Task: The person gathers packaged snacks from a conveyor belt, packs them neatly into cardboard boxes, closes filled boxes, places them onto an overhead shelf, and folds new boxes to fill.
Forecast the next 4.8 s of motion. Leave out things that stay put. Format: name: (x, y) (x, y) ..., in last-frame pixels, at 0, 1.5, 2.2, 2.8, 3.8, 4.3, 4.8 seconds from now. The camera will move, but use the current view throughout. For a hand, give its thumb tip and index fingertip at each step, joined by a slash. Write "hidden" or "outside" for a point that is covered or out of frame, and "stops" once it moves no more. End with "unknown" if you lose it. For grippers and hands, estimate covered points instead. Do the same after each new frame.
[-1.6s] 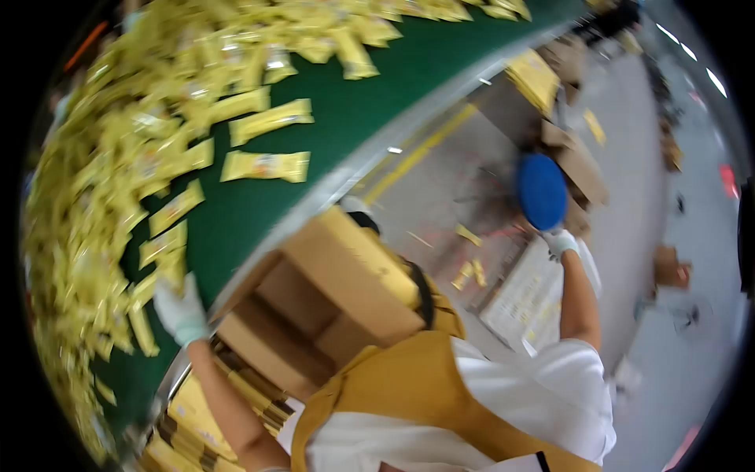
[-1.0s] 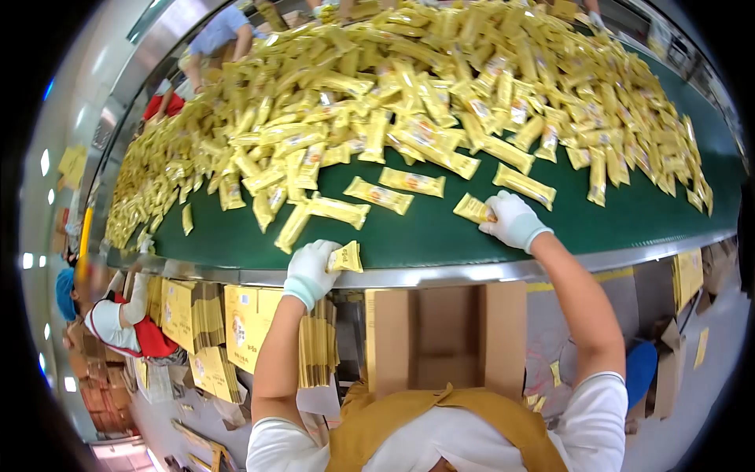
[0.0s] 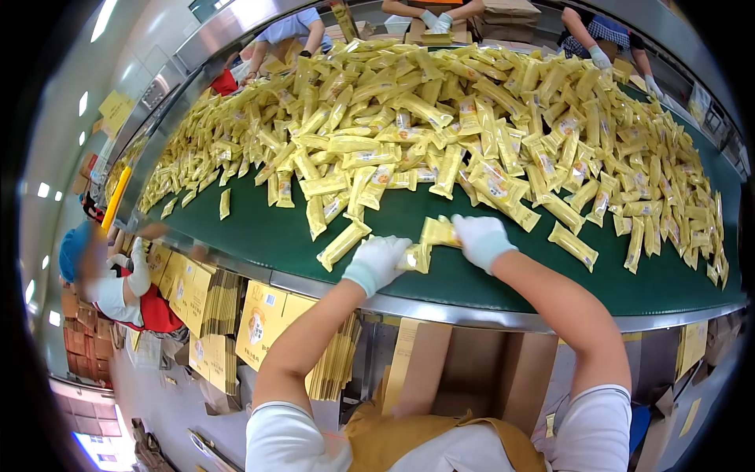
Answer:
bunch of yellow snack packets: (408, 256) (366, 258) (374, 316) (470, 379) (423, 352) stops
bunch of yellow snack packets: (446, 232) (544, 272) (465, 391) (433, 400) (412, 394) stops
bunch of yellow snack packets: hidden hidden hidden hidden hidden (400, 207) (393, 263)
bunch of yellow snack packets: hidden hidden hidden hidden hidden (488, 218) (535, 255)
left hand: (405, 271)/(405, 245) (377, 284)/(341, 230) (313, 287)/(383, 270) (469, 387)/(484, 343) (374, 210)/(365, 191) (409, 231)/(402, 198) (397, 279)/(387, 242)
right hand: (463, 237)/(462, 229) (537, 302)/(560, 244) (479, 413)/(476, 346) (433, 411)/(429, 370) (531, 230)/(531, 215) (476, 239)/(494, 202) (508, 303)/(522, 267)

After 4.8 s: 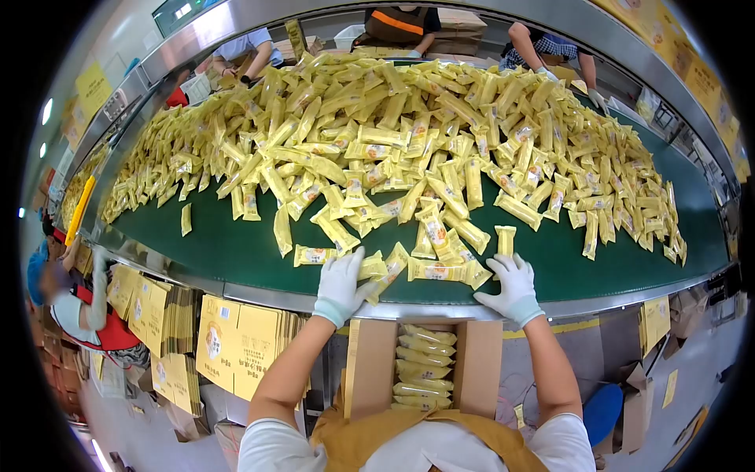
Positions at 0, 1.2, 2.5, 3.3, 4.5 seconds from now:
bunch of yellow snack packets: (368, 268) (328, 256) (333, 274) (336, 263) (403, 350)
bunch of yellow snack packets: (501, 250) (488, 238) (489, 238) (472, 279) (396, 389)
left hand: (373, 284)/(361, 248) (320, 265)/(323, 250) (320, 302)/(329, 255) (331, 293)/(334, 250) (392, 395)/(397, 312)
right hand: (481, 296)/(491, 262) (488, 261)/(501, 246) (470, 256)/(501, 243) (466, 312)/(483, 268) (386, 401)/(371, 374)

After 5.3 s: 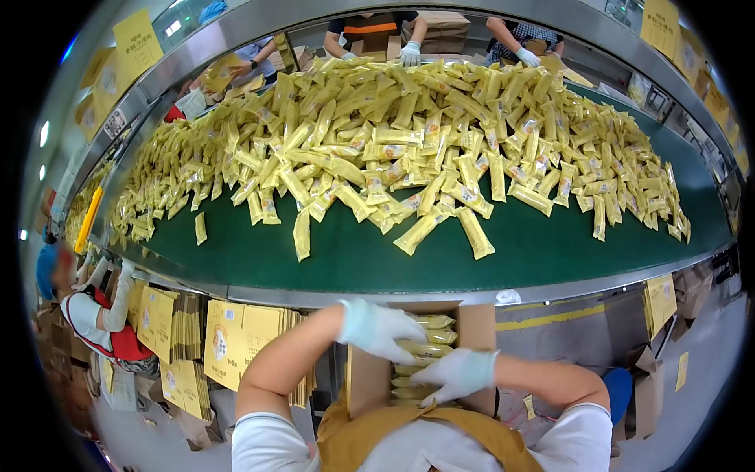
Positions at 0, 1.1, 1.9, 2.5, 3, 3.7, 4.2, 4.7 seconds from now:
bunch of yellow snack packets: (427, 334) (404, 332) stops
bunch of yellow snack packets: hidden (378, 268) (376, 230) (356, 239) (363, 266) (361, 271) (362, 271) (314, 258)
bunch of yellow snack packets: hidden (477, 267) (431, 216) (412, 209) (417, 257) (443, 246) (449, 257) (473, 266)
left hand: (405, 364)/(425, 341) (370, 287)/(378, 254) (391, 244)/(379, 227) (358, 254)/(344, 240) (365, 287)/(357, 248) (362, 289)/(356, 254) (362, 288)/(355, 253) (328, 269)/(308, 248)
right hand: (428, 397)/(414, 378) (477, 281)/(487, 252) (427, 229)/(440, 215) (420, 220)/(421, 205) (415, 280)/(423, 230) (441, 272)/(446, 221) (441, 279)/(458, 256) (454, 290)/(469, 259)

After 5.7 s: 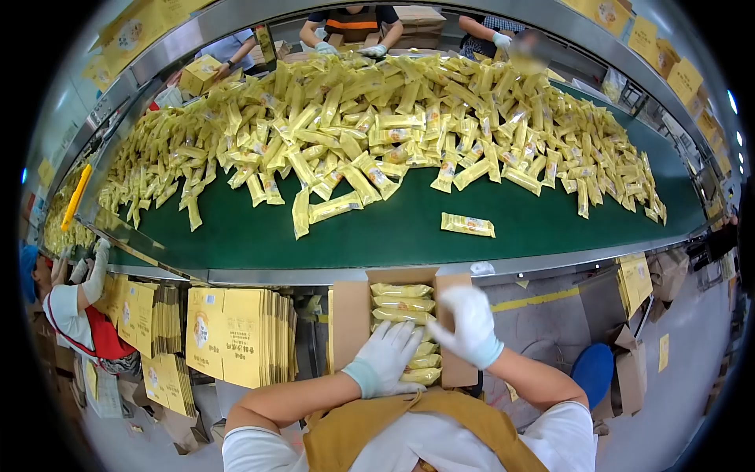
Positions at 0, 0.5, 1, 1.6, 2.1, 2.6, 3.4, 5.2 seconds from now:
yellow cardboard box: (403, 333) (407, 335) (415, 258) outside outside outside outside hidden
yellow cardboard box: hidden hidden (396, 332) (396, 332) (396, 332) (386, 334) (431, 330) (408, 301)
bunch of yellow snack packets: (419, 363) (405, 365) (391, 264) hidden hidden hidden hidden hidden
bunch of yellow snack packets: (402, 304) (402, 304) (437, 246) hidden hidden hidden hidden hidden
left hand: (422, 386)/(417, 330) (382, 351)/(381, 330) (381, 302)/(376, 280) outside (409, 13)/outside (345, 313)/(312, 298) (356, 402)/(385, 392) (327, 310)/(333, 264)
right hand: (430, 322)/(441, 297) (431, 294)/(434, 290) (475, 253)/(479, 262) outside (490, 12)/outside (434, 306)/(459, 296) (520, 304)/(517, 283) (472, 303)/(478, 284)

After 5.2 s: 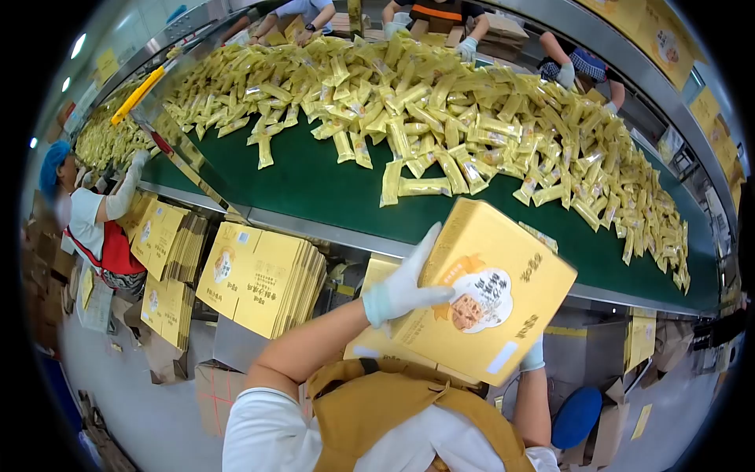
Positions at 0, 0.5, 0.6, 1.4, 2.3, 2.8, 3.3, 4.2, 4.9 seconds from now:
yellow cardboard box: (484, 293) (435, 316) (442, 315) (419, 281) stops
bunch of yellow snack packets: hidden hidden hidden hidden (402, 195) (390, 206) (374, 200) (384, 213) (386, 200)
bunch of yellow snack packets: hidden hidden hidden hidden hidden hidden (485, 228) (520, 272) (448, 187)
left hand: (449, 279)/(449, 237) (403, 303)/(393, 298) (417, 298)/(405, 298) (413, 150)/(402, 126) (417, 201)/(427, 178) (405, 216)/(407, 173) (378, 218)/(378, 179) (377, 227)/(384, 206) (372, 208)/(377, 193)
right hand: (531, 310)/(537, 295) (450, 322)/(487, 282) (447, 322)/(486, 282) (504, 169)/(514, 157) (471, 211)/(475, 198) (445, 194)/(468, 169) (488, 246)/(488, 210) (520, 286)/(525, 273) (442, 201)/(459, 192)

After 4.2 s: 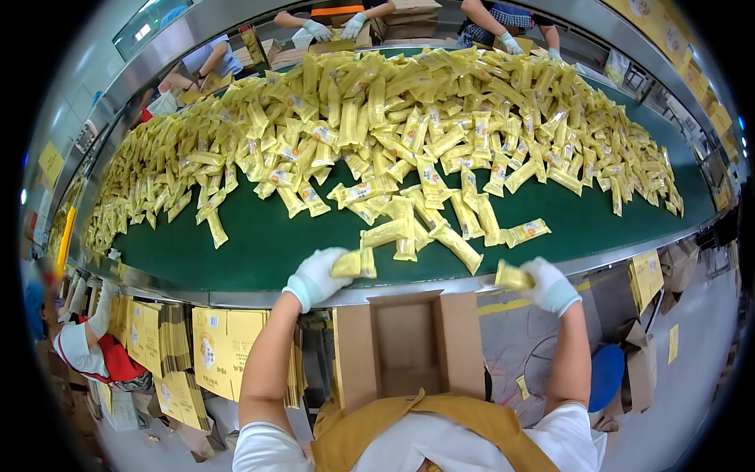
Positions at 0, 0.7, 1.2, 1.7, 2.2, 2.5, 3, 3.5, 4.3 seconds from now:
bunch of yellow snack packets: (352, 264) (350, 245) (350, 245) (342, 243) (345, 260) (344, 261) (347, 217) (370, 233) (296, 247)
bunch of yellow snack packets: (516, 277) (411, 213) (408, 236) (434, 245) (436, 265) (437, 252) (423, 229) (418, 250) (366, 357)
left hand: (350, 282)/(350, 257) (339, 258)/(339, 240) (339, 257)/(340, 238) (340, 251)/(341, 232) (349, 285)/(336, 233) (348, 288)/(338, 236) (366, 240)/(355, 206) (370, 260)/(361, 216) (314, 269)/(282, 215)
right hand: (519, 293)/(521, 276) (409, 233)/(425, 215) (420, 252)/(422, 236) (447, 243)/(445, 240) (441, 289)/(442, 238) (434, 273)/(441, 233) (422, 258)/(432, 226) (420, 278)/(418, 239) (380, 387)/(354, 317)

